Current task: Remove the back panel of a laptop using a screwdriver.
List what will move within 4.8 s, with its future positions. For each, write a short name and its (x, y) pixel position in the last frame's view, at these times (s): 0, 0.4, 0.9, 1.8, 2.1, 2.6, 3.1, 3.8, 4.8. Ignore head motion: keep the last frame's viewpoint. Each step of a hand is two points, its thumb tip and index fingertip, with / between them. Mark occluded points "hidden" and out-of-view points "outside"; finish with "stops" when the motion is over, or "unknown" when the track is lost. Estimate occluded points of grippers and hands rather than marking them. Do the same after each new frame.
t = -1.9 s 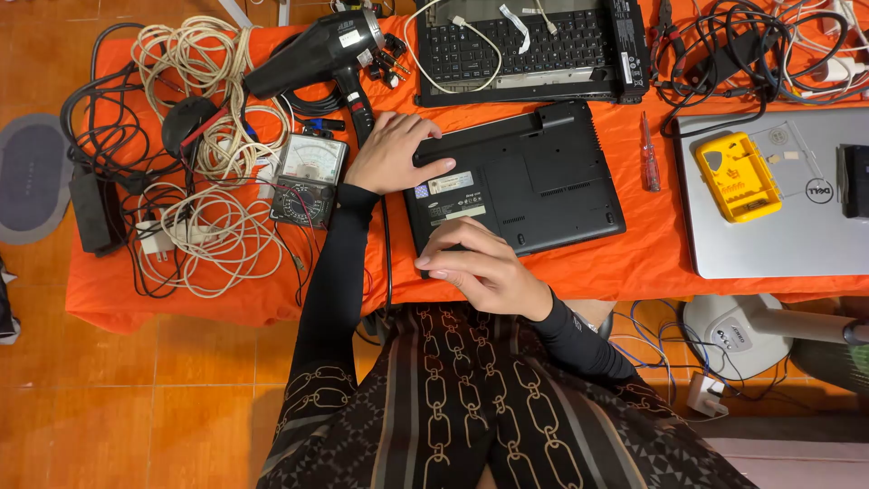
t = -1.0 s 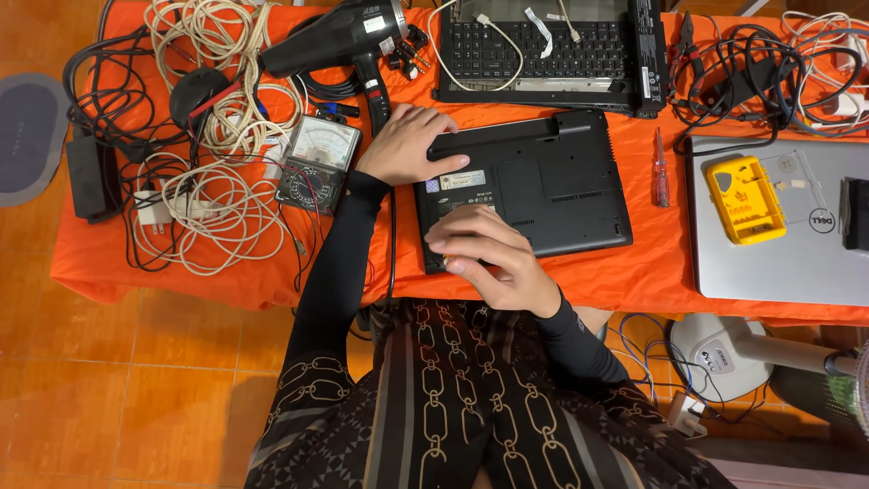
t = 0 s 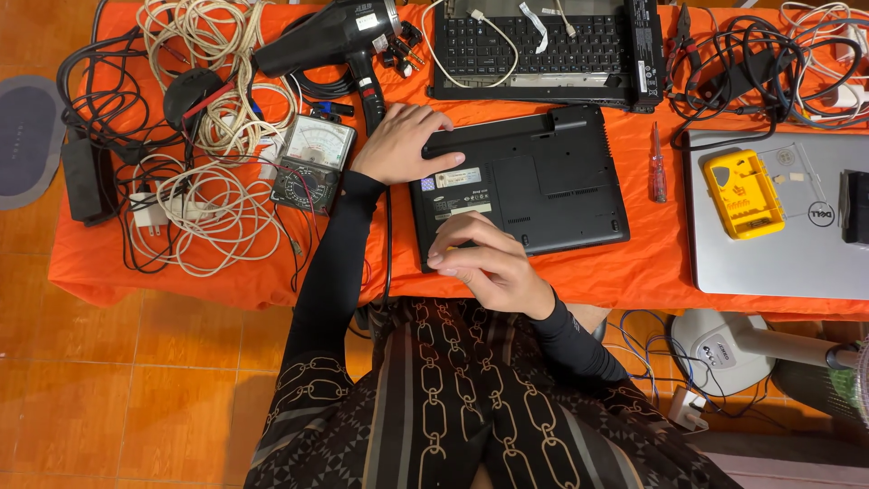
right hand: (441, 272)/(436, 264) (435, 274)/(429, 256) (441, 262)/(430, 246) (434, 277)/(428, 261) (443, 264)/(431, 251) (439, 273)/(428, 260) (438, 275)/(427, 262) (440, 272)/(429, 259) (436, 280)/(431, 271)

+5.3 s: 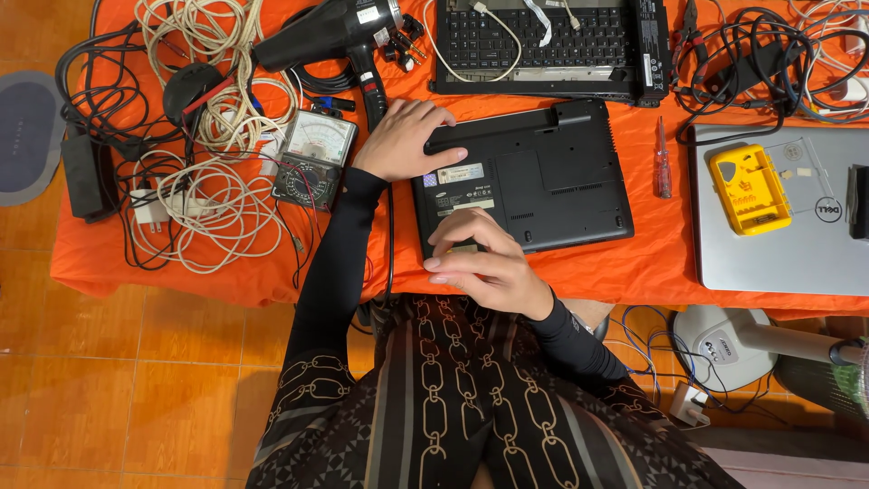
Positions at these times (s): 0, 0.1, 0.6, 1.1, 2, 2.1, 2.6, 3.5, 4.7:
right hand: (432, 283)/(428, 269) (436, 280)/(431, 270) (433, 275)/(429, 261) (443, 267)/(434, 258) (437, 275)/(433, 258) (437, 274)/(432, 262) (432, 276)/(425, 264) (432, 263)/(411, 249) (436, 264)/(420, 249)

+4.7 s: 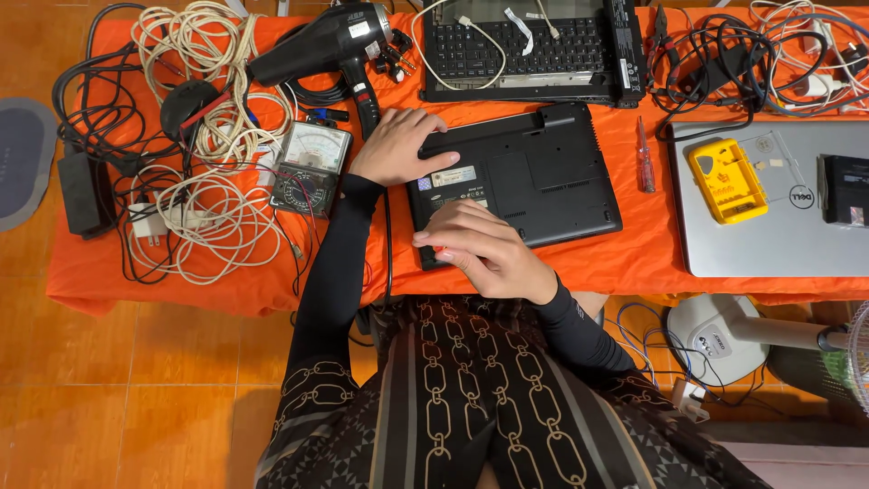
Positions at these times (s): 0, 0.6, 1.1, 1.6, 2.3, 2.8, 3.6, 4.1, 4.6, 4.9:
red and yellow screwdriver: (439, 250) hidden hidden (432, 230) (438, 238) (443, 248) hidden hidden hidden hidden
right hand: (437, 256)/(421, 241) (433, 262)/(417, 246) (426, 268)/(419, 250) (429, 262)/(417, 244) (434, 271)/(423, 252) (441, 292)/(425, 263) (429, 266)/(416, 251) (428, 260)/(418, 247) (428, 267)/(421, 255) (434, 256)/(421, 241)

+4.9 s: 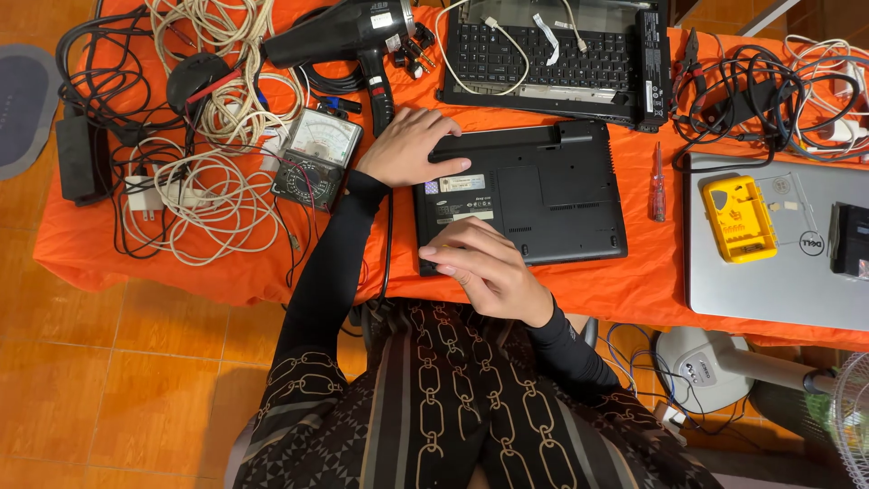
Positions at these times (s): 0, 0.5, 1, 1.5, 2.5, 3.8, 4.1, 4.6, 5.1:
right hand: (436, 271)/(425, 254) (437, 273)/(426, 256) (431, 284)/(426, 271) (440, 269)/(427, 251) (435, 281)/(427, 269) (433, 285)/(426, 271) (430, 291)/(424, 279) (431, 286)/(424, 268) (436, 280)/(426, 272)

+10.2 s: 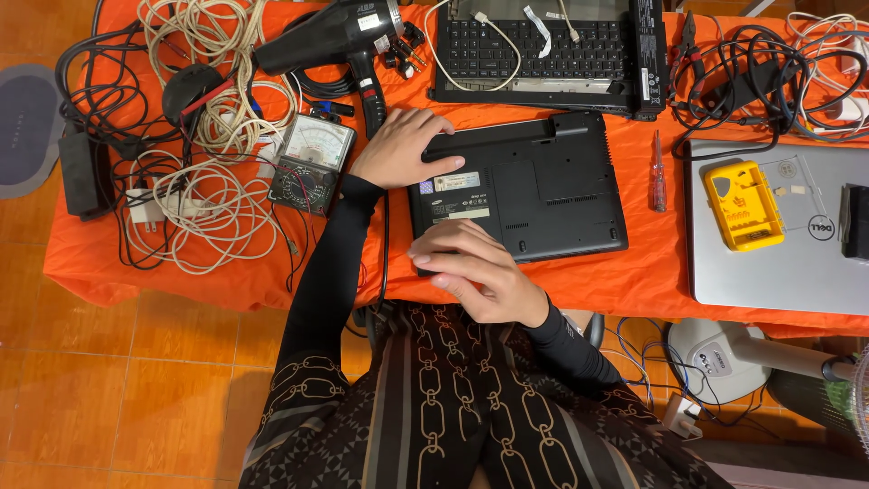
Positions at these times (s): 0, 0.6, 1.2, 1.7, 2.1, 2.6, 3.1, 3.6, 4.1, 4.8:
red and yellow screwdriver: hidden hidden hidden hidden hidden hidden (436, 272) (442, 277) (457, 283) (518, 242)
left hand: (459, 165)/(447, 136) (460, 165)/(447, 136) (459, 166)/(446, 135) (458, 166)/(447, 136) (458, 167)/(447, 137) (458, 169)/(447, 140) (397, 216)/(400, 165) (437, 319)/(423, 253) (429, 308)/(422, 263) (437, 311)/(420, 251)
right hand: (431, 280)/(418, 263) (435, 276)/(419, 264) (433, 277)/(420, 263) (426, 283)/(419, 271) (427, 285)/(420, 273) (433, 282)/(423, 264) (439, 274)/(429, 259) (443, 284)/(439, 256) (473, 297)/(475, 263) (535, 255)/(558, 219)

